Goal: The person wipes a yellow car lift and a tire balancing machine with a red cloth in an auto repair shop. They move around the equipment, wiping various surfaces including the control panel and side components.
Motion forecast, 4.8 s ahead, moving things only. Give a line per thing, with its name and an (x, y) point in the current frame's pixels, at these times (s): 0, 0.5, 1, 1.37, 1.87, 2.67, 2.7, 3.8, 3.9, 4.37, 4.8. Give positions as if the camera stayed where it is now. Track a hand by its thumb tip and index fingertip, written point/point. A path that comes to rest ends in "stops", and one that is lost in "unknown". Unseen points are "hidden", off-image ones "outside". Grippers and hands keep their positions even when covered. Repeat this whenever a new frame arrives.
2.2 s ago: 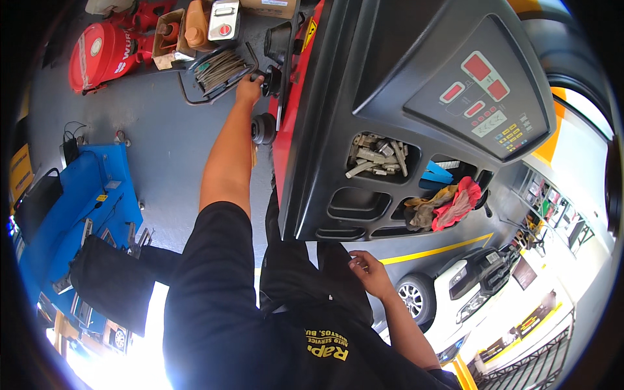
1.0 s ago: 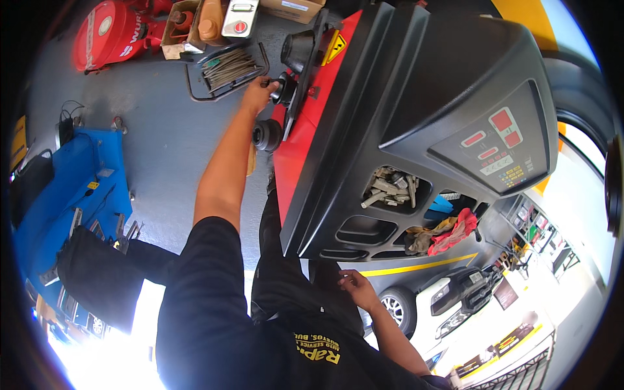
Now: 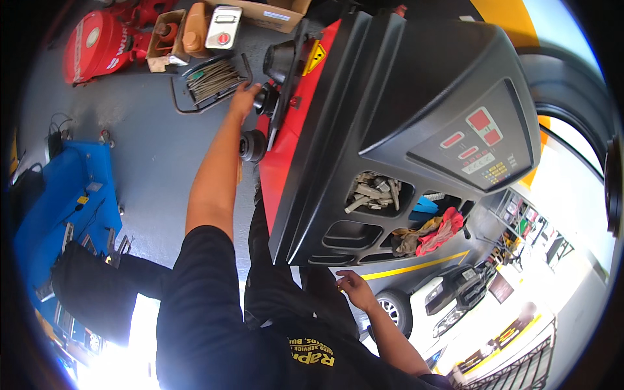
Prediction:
red cloth: (442, 231) (442, 231) (442, 231) (442, 231) (442, 231) (428, 226) (431, 228) (428, 268) (429, 269) (418, 273) (410, 275)
blue adhesive wheel weight strips: (425, 206) (425, 206) (425, 206) (425, 206) (425, 206) (425, 206) (425, 206) (425, 206) (430, 204) (440, 204) (437, 198)
left hand: (260, 84)/(248, 82) (276, 52)/(270, 49) (273, 52)/(263, 55) (238, 75)/(240, 77) (224, 190)/(225, 185) (408, 258)/(410, 249) (410, 251)/(412, 241) (386, 172)/(385, 161) (390, 173)/(389, 161) (407, 170)/(402, 167) (407, 180)/(399, 170)
right hand: (339, 282)/(337, 274) (325, 285)/(324, 278) (337, 280)/(335, 272) (336, 282)/(334, 275) (345, 280)/(342, 275) (427, 235)/(436, 227) (430, 238)/(437, 230) (424, 274)/(427, 270) (425, 274)/(428, 271) (415, 279)/(419, 274) (406, 281)/(410, 277)

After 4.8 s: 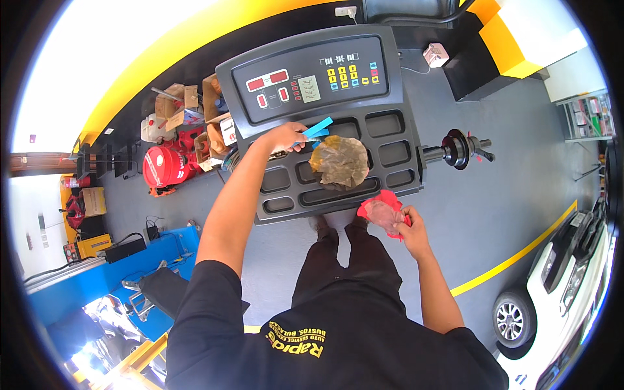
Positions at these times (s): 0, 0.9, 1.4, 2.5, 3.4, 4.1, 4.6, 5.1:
red cloth: (384, 213) (369, 212) (368, 216) (370, 225) (355, 166) (314, 176) (345, 168) (360, 189)
dirty brown and yellow rag: (340, 162) (340, 162) (340, 162) (346, 161) (245, 227) (254, 243) (254, 240) (271, 210)
blue adhesive wheel weight strips: (315, 130) (323, 134) (322, 140) hidden (326, 144) stops
left hand: (306, 138)/(309, 137) (312, 137)/(316, 128) (316, 143)/(321, 137) (338, 154)/(332, 144) (235, 235)/(241, 223) (244, 249)/(250, 239) (249, 246)/(253, 237) (269, 220)/(269, 208)
right hand: (396, 225)/(401, 220) (385, 221)/(390, 214) (383, 226)/(387, 220) (385, 233)/(388, 227) (365, 169)/(367, 161) (317, 176)/(317, 172) (357, 166)/(350, 163) (373, 185)/(367, 177)

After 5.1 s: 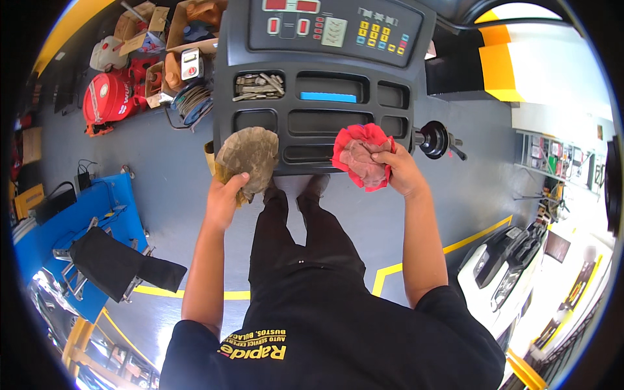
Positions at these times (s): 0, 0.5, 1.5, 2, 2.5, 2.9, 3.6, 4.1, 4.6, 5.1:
red cloth: (363, 156) (392, 187) (367, 202) (369, 203) (357, 197) (367, 204) (367, 203) (371, 199) (371, 195) (368, 204)
dirty brown and yellow rag: (246, 162) (330, 115) (260, 118) (259, 151) (257, 122) (283, 164) (281, 160) (250, 193) (262, 159) (246, 158)
left hand: (244, 174)/(242, 158) (328, 133)/(339, 112) (286, 133)/(284, 129) (256, 159)/(260, 146) (290, 137)/(288, 131) (286, 176)/(283, 166) (318, 167)/(321, 156) (265, 183)/(261, 176) (282, 173)/(286, 150) (280, 168)/(272, 166)
right hand: (375, 154)/(367, 144) (402, 183)/(392, 177) (378, 199)/(370, 193) (379, 200)/(372, 196) (367, 195)/(361, 192) (375, 204)/(369, 199) (375, 202)/(368, 197) (379, 198)/(372, 193) (379, 195)/(373, 189) (377, 203)/(370, 197)

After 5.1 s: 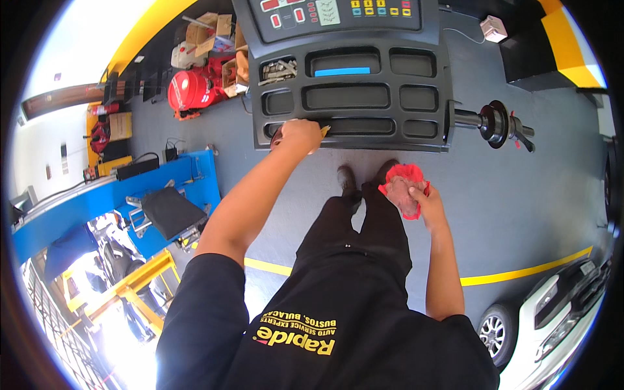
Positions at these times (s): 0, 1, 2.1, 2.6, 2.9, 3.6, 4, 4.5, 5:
red cloth: (404, 189) (372, 204) (380, 210) (369, 203) (371, 205) (297, 79) (286, 89) (317, 77) (290, 86)
dirty brown and yellow rag: (288, 136) (307, 173) (270, 112) (262, 110) (292, 111) (287, 225) (290, 242) (298, 243) (297, 248)
left hand: (310, 143)/(305, 141) (308, 157)/(307, 153) (255, 118)/(268, 106) (283, 117)/(282, 110) (282, 125)/(291, 115) (281, 231)/(288, 221) (284, 249)/(289, 239) (292, 251)/(296, 241) (290, 256)/(295, 247)
right hand: (412, 189)/(410, 183) (378, 204)/(378, 199) (385, 211)/(385, 206) (374, 203)/(375, 198) (376, 205)/(376, 198) (303, 95)/(302, 79) (284, 103)/(284, 94) (302, 101)/(309, 97) (296, 96)/(297, 93)

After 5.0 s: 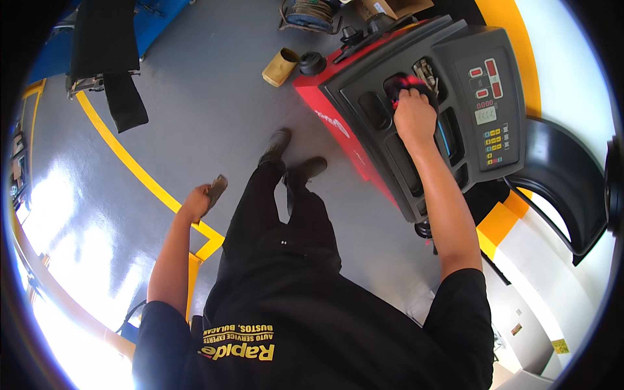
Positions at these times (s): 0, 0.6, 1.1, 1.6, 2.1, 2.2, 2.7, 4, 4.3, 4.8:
red cloth: (409, 90) (381, 104) (407, 159) (381, 150) (417, 176) (402, 183) (406, 189) (422, 164) (462, 176) (466, 200)
dirty brown and yellow rag: (215, 191) (209, 198) (214, 179) (207, 180) (208, 172) (207, 170) (207, 161) (197, 164) (182, 176) (208, 155)
left hand: (205, 197)/(211, 187) (201, 201)/(207, 191) (204, 183)/(209, 171) (198, 185)/(205, 171) (201, 176)/(209, 161) (199, 175)/(207, 160) (200, 167)/(211, 156) (193, 168)/(204, 155) (176, 181)/(186, 171) (200, 162)/(210, 149)
right hand: (403, 101)/(403, 98) (361, 114)/(362, 105) (427, 148)/(430, 146) (378, 155)/(393, 147) (411, 181)/(416, 176) (387, 170)/(395, 167) (394, 193)/(406, 180) (417, 164)/(420, 161) (452, 178)/(457, 179) (458, 199)/(463, 202)

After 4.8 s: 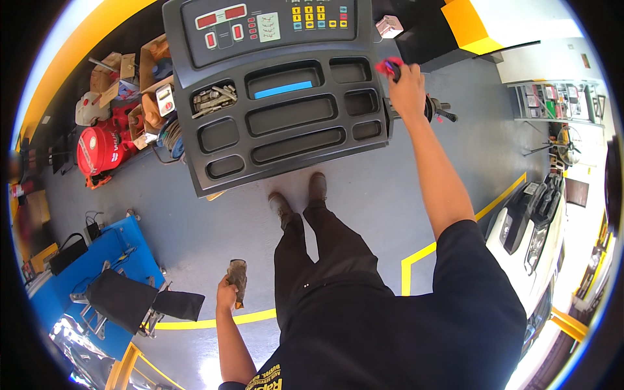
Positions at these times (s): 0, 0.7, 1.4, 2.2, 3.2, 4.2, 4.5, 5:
red cloth: (389, 68) (345, 75) (347, 73) (365, 94) (370, 123) (381, 143) (415, 123) (374, 96)
dirty brown and yellow rag: (237, 280) (239, 282) (254, 294) (260, 299) (244, 285) (240, 277) (240, 257) (337, 114)
left hand: (237, 289)/(235, 275) (237, 291)/(238, 276) (252, 302)/(252, 289) (257, 306)/(257, 292) (241, 294)/(242, 279) (237, 285)/(236, 269) (235, 268)/(236, 248) (332, 131)/(332, 105)
right hand: (383, 78)/(391, 72) (352, 73)/(355, 73) (353, 74)/(340, 66) (361, 94)/(371, 97) (376, 131)/(372, 120) (377, 129)/(379, 125) (419, 106)/(417, 106) (373, 97)/(374, 96)

